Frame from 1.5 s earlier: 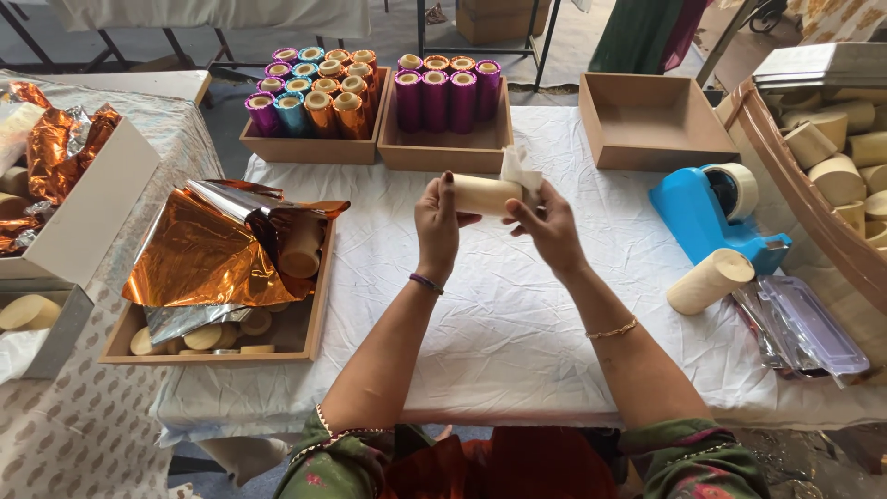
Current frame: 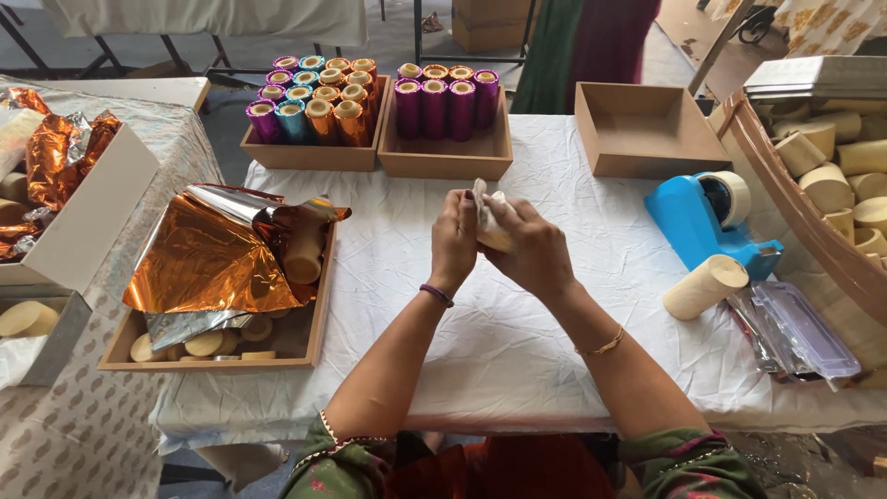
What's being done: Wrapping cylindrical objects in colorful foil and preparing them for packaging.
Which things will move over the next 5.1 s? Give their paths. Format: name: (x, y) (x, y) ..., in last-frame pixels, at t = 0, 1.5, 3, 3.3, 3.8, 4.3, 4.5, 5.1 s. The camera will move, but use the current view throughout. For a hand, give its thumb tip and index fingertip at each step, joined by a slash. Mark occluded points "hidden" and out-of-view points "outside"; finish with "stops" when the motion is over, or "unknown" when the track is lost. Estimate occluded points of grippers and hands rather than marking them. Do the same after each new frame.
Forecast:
cream cylindrical tube: (491, 231) (489, 225) (486, 217) (491, 205) (480, 226) (460, 225) (464, 229) (464, 212)
white wiping cloth: (489, 211) (496, 210) (499, 206) (522, 195) (491, 225) (477, 234) (477, 235) (498, 215)
left hand: (465, 193)/(475, 200) (471, 193)/(474, 199) (459, 186)/(467, 189) (488, 202)/(463, 183) (475, 193)/(468, 190) (433, 186)/(448, 198) (439, 193)/(457, 204) (430, 185)/(436, 182)
right hand: (476, 245)/(484, 194) (469, 247)/(490, 217) (478, 240)/(491, 224) (498, 217)/(499, 213) (473, 252)/(492, 197) (465, 258)/(466, 207) (463, 261)/(456, 211) (474, 235)/(491, 194)

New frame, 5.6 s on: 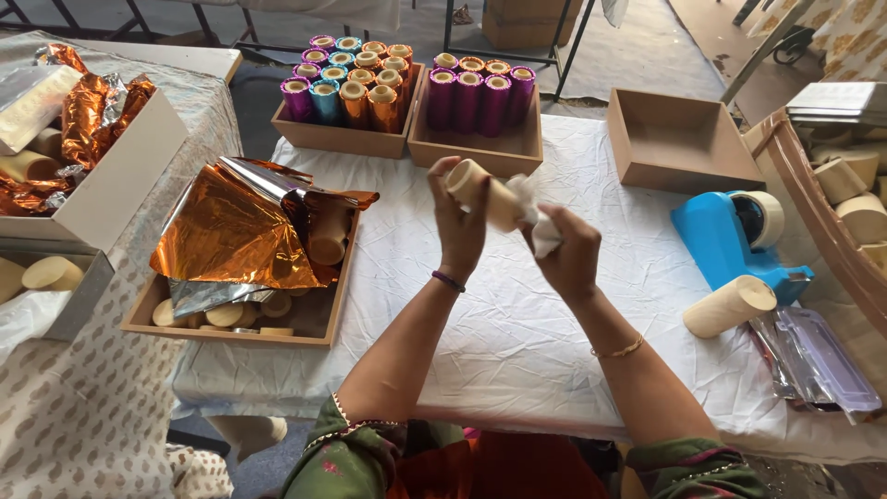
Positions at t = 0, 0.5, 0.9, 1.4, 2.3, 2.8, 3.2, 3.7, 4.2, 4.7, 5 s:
cream cylindrical tube: (485, 195) (511, 244) (544, 222) (491, 215) (514, 218) (517, 217) (556, 203) (506, 217) (532, 213) (523, 209) (518, 213)
white wiping cloth: (535, 218) (527, 203) (581, 213) (531, 223) (552, 211) (556, 209) (583, 231) (544, 221) (577, 214) (570, 215) (559, 220)
left hand: (492, 183)/(463, 159) (494, 193)/(503, 174) (549, 251)/(539, 199) (472, 184)/(455, 174) (381, 480)/(359, 475) (497, 445)/(494, 424) (556, 237)/(554, 186) (471, 191)/(479, 208) (522, 224)/(504, 191) (512, 203)/(496, 197) (496, 196)/(488, 196)
right hand: (515, 225)/(536, 210) (526, 218)/(527, 202) (572, 200)/(568, 208) (508, 224)/(522, 220) (527, 209)/(544, 204) (529, 210)/(546, 203) (588, 191)/(575, 197) (526, 221)/(529, 218) (569, 197)/(561, 206) (548, 208)/(546, 209) (543, 211)/(544, 214)

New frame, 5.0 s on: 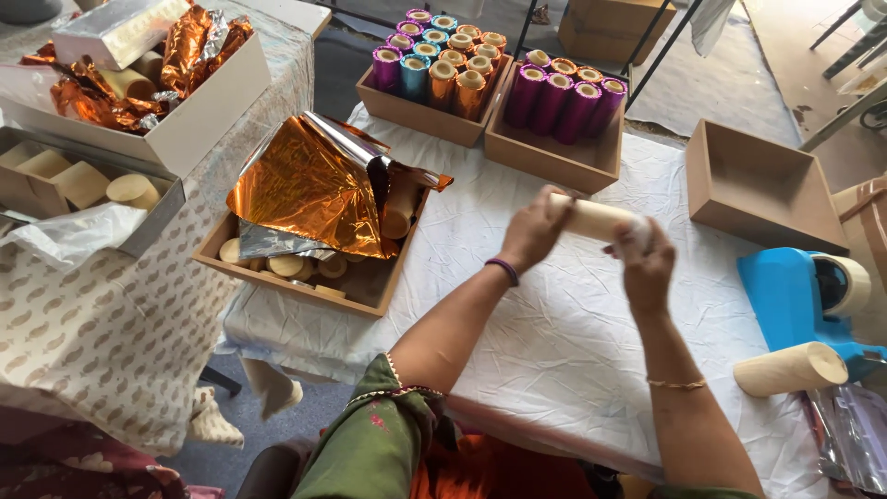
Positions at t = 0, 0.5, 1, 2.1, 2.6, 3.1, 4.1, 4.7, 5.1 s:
cream cylindrical tube: (593, 219) (643, 233) (591, 214) (610, 212) (627, 218) (568, 218) (624, 214) (582, 209) (615, 220)
white wiping cloth: (638, 234) (662, 244) (638, 231) (665, 228) (674, 232) (609, 235) (679, 226) (629, 227) (673, 228)
left hand: (575, 197)/(563, 196) (628, 268)/(642, 234) (582, 196)/(568, 186) (599, 213)/(588, 177) (607, 246)/(613, 194) (535, 177)/(540, 206) (617, 239)/(612, 195) (574, 193)/(563, 186) (591, 212)/(578, 196)
right hand: (624, 221)/(621, 225) (683, 211)/(660, 216) (624, 217)/(613, 220) (647, 217)/(645, 217) (670, 214)/(661, 215) (578, 233)/(593, 223) (665, 212)/(659, 214) (602, 222)/(613, 221) (665, 215)/(649, 218)

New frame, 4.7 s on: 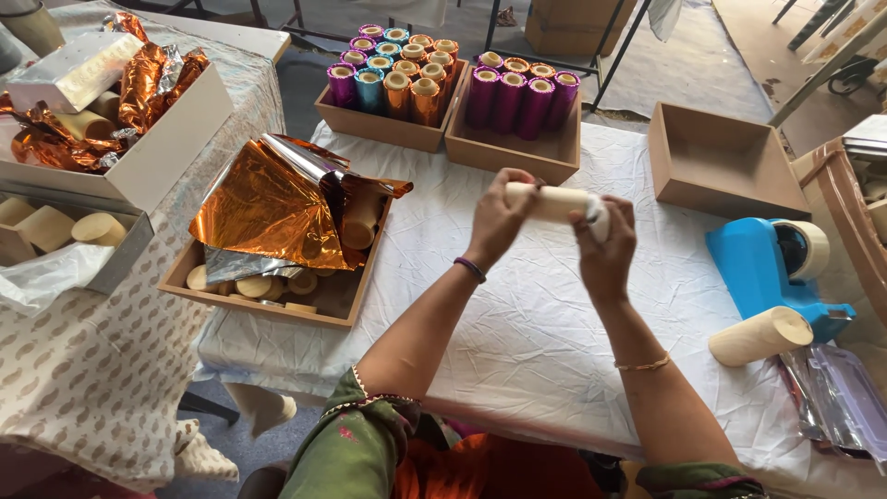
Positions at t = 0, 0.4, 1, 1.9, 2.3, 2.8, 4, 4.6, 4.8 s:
cream cylindrical tube: (550, 202) (584, 210) (605, 216) (601, 214) (536, 212) (572, 207) (579, 211) (562, 212) (583, 215)
white wiping cloth: (596, 215) (638, 212) (651, 209) (651, 210) (577, 226) (622, 214) (631, 211) (610, 217) (639, 211)
left hand: (541, 188)/(532, 182) (562, 204)/(548, 190) (593, 241)/(602, 203) (586, 232)/(575, 190) (498, 175)/(512, 209) (548, 195)/(541, 203) (572, 213)/(563, 192) (539, 194)/(538, 206) (574, 226)/(566, 199)
right hand: (569, 213)/(581, 211) (629, 200)/(616, 205) (644, 198)/(632, 202) (641, 198)/(633, 205) (548, 227)/(564, 218) (599, 206)/(602, 209) (616, 197)/(608, 206) (583, 212)/(587, 211) (620, 200)/(615, 205)

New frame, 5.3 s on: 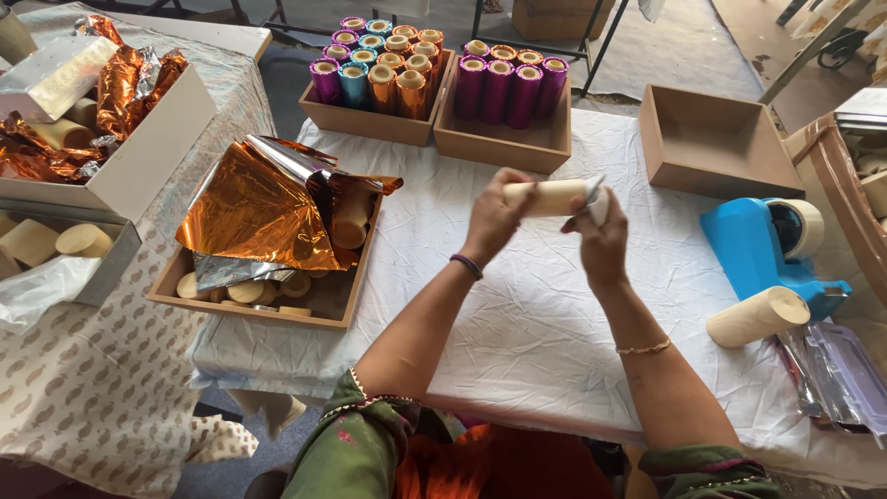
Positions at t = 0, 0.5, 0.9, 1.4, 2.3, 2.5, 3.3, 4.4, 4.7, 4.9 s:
cream cylindrical tube: (547, 198) (538, 202) (572, 228) (507, 187) (548, 209) (549, 205) (545, 226) (537, 203) (561, 220) (556, 230)
white wiping cloth: (596, 201) (591, 202) (605, 187) (515, 183) (515, 168) (489, 202) (615, 191) (694, 235) stops
left hand: (525, 178)/(524, 188) (519, 173)/(518, 188) (579, 221)/(577, 202) (492, 174)/(500, 160) (565, 192)/(539, 168) (572, 215)/(539, 184) (547, 197)/(537, 184) (527, 221)/(535, 192) (550, 234)/(553, 214) (550, 242)/(551, 222)
right hand: (573, 196)/(574, 196) (576, 195)/(573, 202) (599, 189)/(595, 184) (518, 233)/(519, 189) (566, 213)/(536, 191) (564, 211)/(533, 213) (613, 193)/(620, 195) (857, 453)/(880, 437) outside outside

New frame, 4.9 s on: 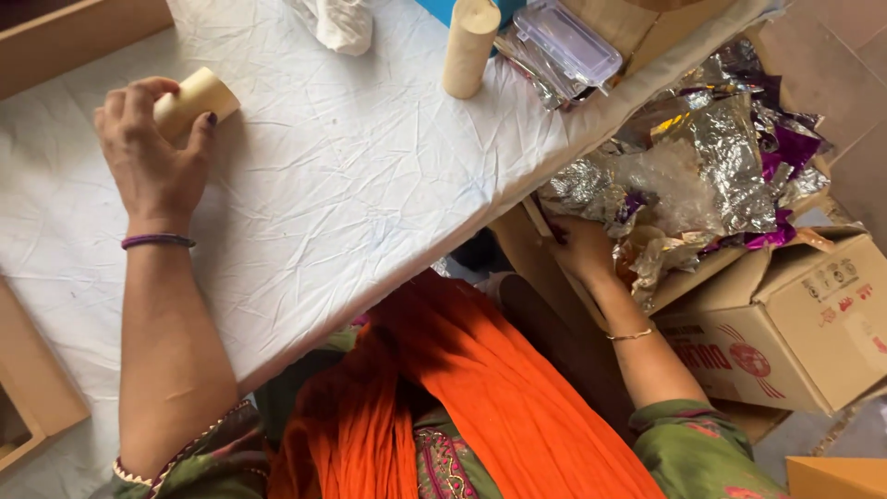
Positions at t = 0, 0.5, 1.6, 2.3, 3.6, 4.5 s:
cream cylindrical tube: (193, 105) (171, 99) (6, 90) (183, 107) (210, 99) (189, 111)
purple and silver foil sheet: (582, 190) (592, 198) (139, 168) (165, 113) stops
left hand: (203, 124)/(174, 101) (183, 117)/(151, 90) (1, 83)/(5, 93) (200, 120)/(160, 95) (219, 170)/(177, 111) (189, 143)/(173, 94)
right hand: (541, 242)/(548, 219) (633, 165)/(623, 156) (232, 238)/(211, 229) (212, 113)/(202, 46) (237, 121)/(212, 67) (270, 203)/(223, 169)

